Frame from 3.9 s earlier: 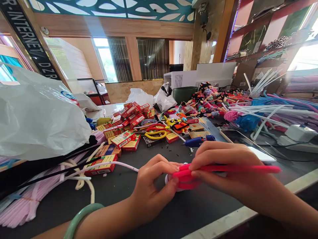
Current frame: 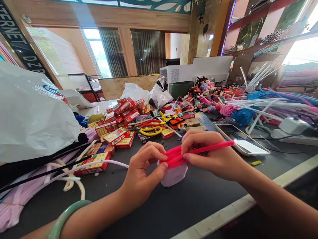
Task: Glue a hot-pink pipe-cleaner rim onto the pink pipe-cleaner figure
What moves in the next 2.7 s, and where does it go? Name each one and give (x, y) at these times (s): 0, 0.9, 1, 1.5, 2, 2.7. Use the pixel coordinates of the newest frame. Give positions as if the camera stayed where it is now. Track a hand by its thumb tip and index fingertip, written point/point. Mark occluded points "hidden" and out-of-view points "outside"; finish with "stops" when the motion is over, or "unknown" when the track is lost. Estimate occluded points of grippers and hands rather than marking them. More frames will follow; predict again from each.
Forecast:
right hand: (185, 155)/(186, 161) (188, 155)/(184, 163) (187, 155)/(182, 164) (189, 154)/(184, 165) (187, 159)/(185, 164) (179, 163)/(188, 166)

